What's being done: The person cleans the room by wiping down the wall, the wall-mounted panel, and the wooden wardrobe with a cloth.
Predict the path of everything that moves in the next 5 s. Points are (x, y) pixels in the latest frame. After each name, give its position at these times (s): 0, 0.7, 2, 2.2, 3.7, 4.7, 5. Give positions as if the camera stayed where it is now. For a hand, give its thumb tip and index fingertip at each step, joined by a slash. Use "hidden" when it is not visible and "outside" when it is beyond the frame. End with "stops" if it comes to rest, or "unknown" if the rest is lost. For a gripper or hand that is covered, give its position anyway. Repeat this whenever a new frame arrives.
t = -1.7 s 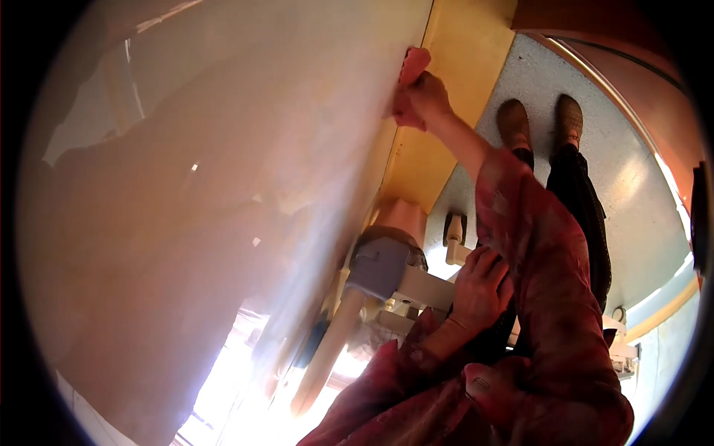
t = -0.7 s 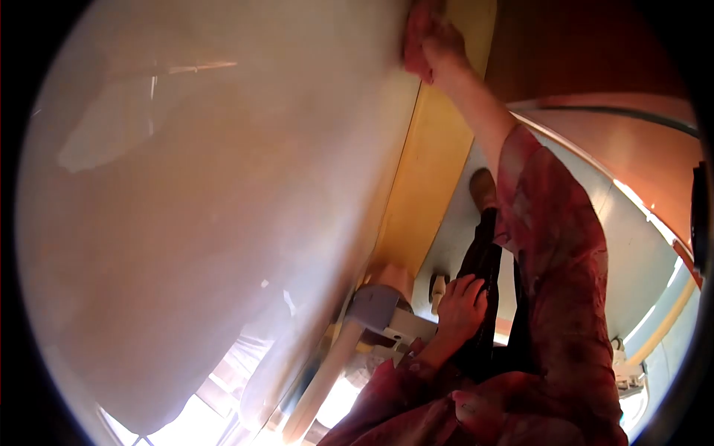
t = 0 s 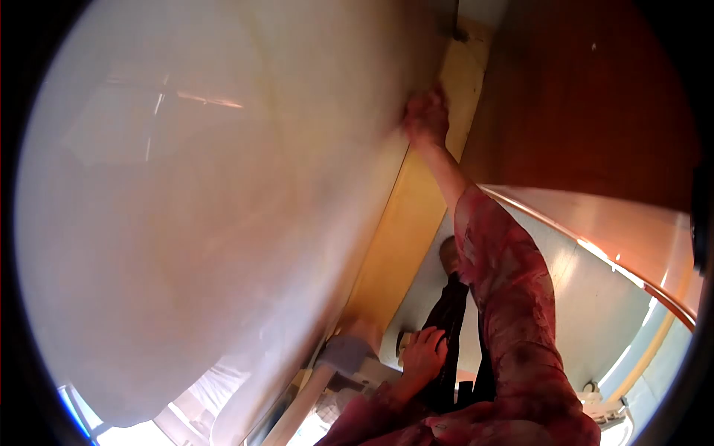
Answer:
pink cleaning cloth: (423, 113) (412, 135) outside (393, 66) outside (282, 258) (349, 303)
left hand: (444, 340)/(442, 331) (441, 338)/(439, 329) (442, 347)/(439, 339) (440, 346)/(438, 339) (439, 343)/(437, 335) (435, 349)/(433, 343) (436, 353)/(436, 346)
right hand: (418, 101)/(416, 98) (416, 120)/(411, 123) (308, 12)/outside (380, 117)/(385, 81) outside (275, 255)/(225, 234) (351, 310)/(348, 309)

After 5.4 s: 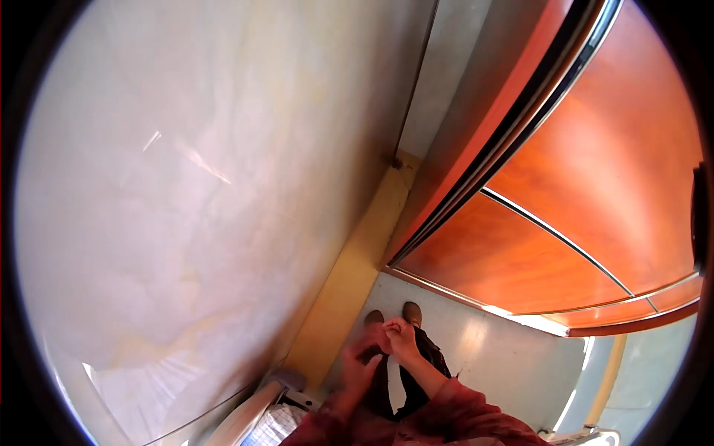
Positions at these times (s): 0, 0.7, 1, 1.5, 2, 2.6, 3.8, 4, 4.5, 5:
pink cleaning cloth: (377, 337) (384, 111) (389, 78) (387, 109) (402, 65) (386, 103) (355, 68) outside (348, 159) hidden
left hand: (377, 354)/(366, 348) (379, 124)/(389, 95) (388, 90)/(394, 71) (386, 128)/(389, 110) (408, 77)/(407, 64) (386, 109)/(383, 102) (365, 45)/(359, 50) outside (340, 178)/(342, 163) unknown
right hand: (387, 331)/(384, 326) (427, 350)/(432, 346) (429, 344)/(432, 342) (427, 343)/(430, 342) (431, 344)/(433, 343) (432, 345)/(434, 345) (433, 342)/(436, 340) (433, 340)/(436, 338) (437, 347)/(439, 346) (432, 357)/(437, 351)

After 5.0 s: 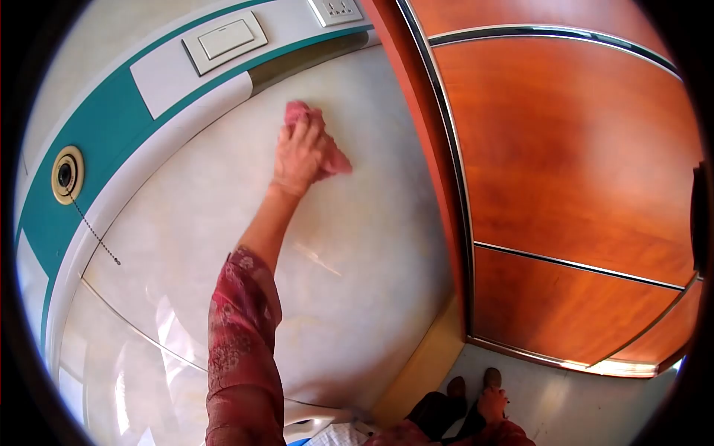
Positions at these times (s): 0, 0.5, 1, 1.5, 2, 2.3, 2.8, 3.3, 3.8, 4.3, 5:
pink cleaning cloth: (317, 140) (353, 228) (227, 134) (163, 142) (158, 131) (126, 83) (194, 62) (111, 96) (150, 140) (88, 272) (99, 269)
left hand: (321, 156)/(325, 130) (346, 218)/(354, 207) (222, 134)/(224, 116) (162, 132)/(159, 114) (152, 127)/(151, 106) (109, 74)/(104, 62) (175, 49)/(178, 26) (87, 99)/(93, 83) (134, 131)/(137, 106) (85, 272)/(71, 248) (98, 265)/(84, 241)
right hand: (481, 398)/(487, 394) (474, 413)/(483, 402) (465, 422)/(473, 407) (465, 430)/(469, 417) (452, 415)/(462, 393) (435, 409)/(442, 390) (445, 409)/(449, 398) stops

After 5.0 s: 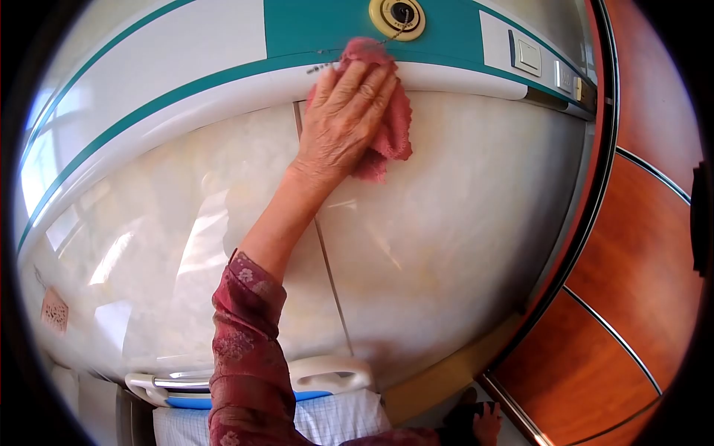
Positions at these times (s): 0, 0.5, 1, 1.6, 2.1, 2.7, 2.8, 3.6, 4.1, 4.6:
pink cleaning cloth: (375, 114) (304, 137) (349, 179) (508, 180) (543, 157) (547, 161) (547, 157) (514, 251) (495, 253) (512, 252)
left hand: (371, 109)/(393, 77) (277, 134)/(286, 96) (343, 179)/(352, 144) (507, 183)/(520, 167) (542, 156)/(550, 140) (548, 157)/(555, 143) (548, 151)/(555, 137) (509, 255)/(518, 244) (491, 256)/(503, 243) (506, 253)/(514, 242)
right hand: (477, 413)/(484, 403) (475, 416)/(487, 404) (476, 414)/(487, 402) (475, 412)/(485, 403) (477, 403)/(486, 394) (485, 393)/(492, 387) (483, 394)/(490, 387) (483, 404)/(491, 396) stops

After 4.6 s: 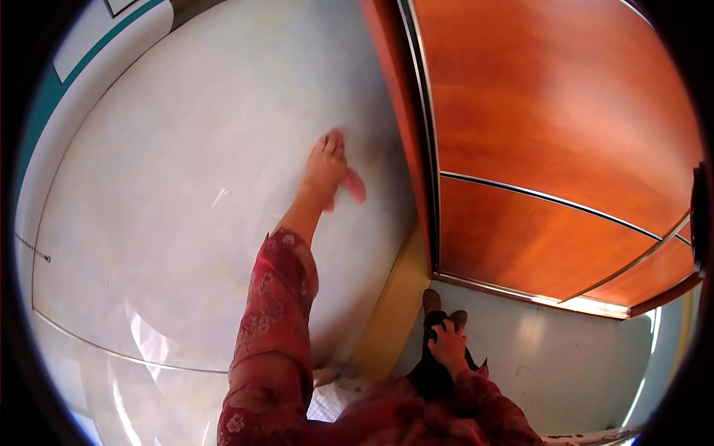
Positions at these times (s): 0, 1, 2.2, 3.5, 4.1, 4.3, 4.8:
pink cleaning cloth: (341, 172) (454, 67) hidden (611, 3) (550, 4) (481, 136) outside
left hand: (334, 178)/(337, 158) (422, 72)/(442, 32) (370, 372)/(370, 365) (371, 365)/(367, 363) (351, 389)/(349, 390) (357, 387)/(351, 388) (356, 386)/(351, 389)

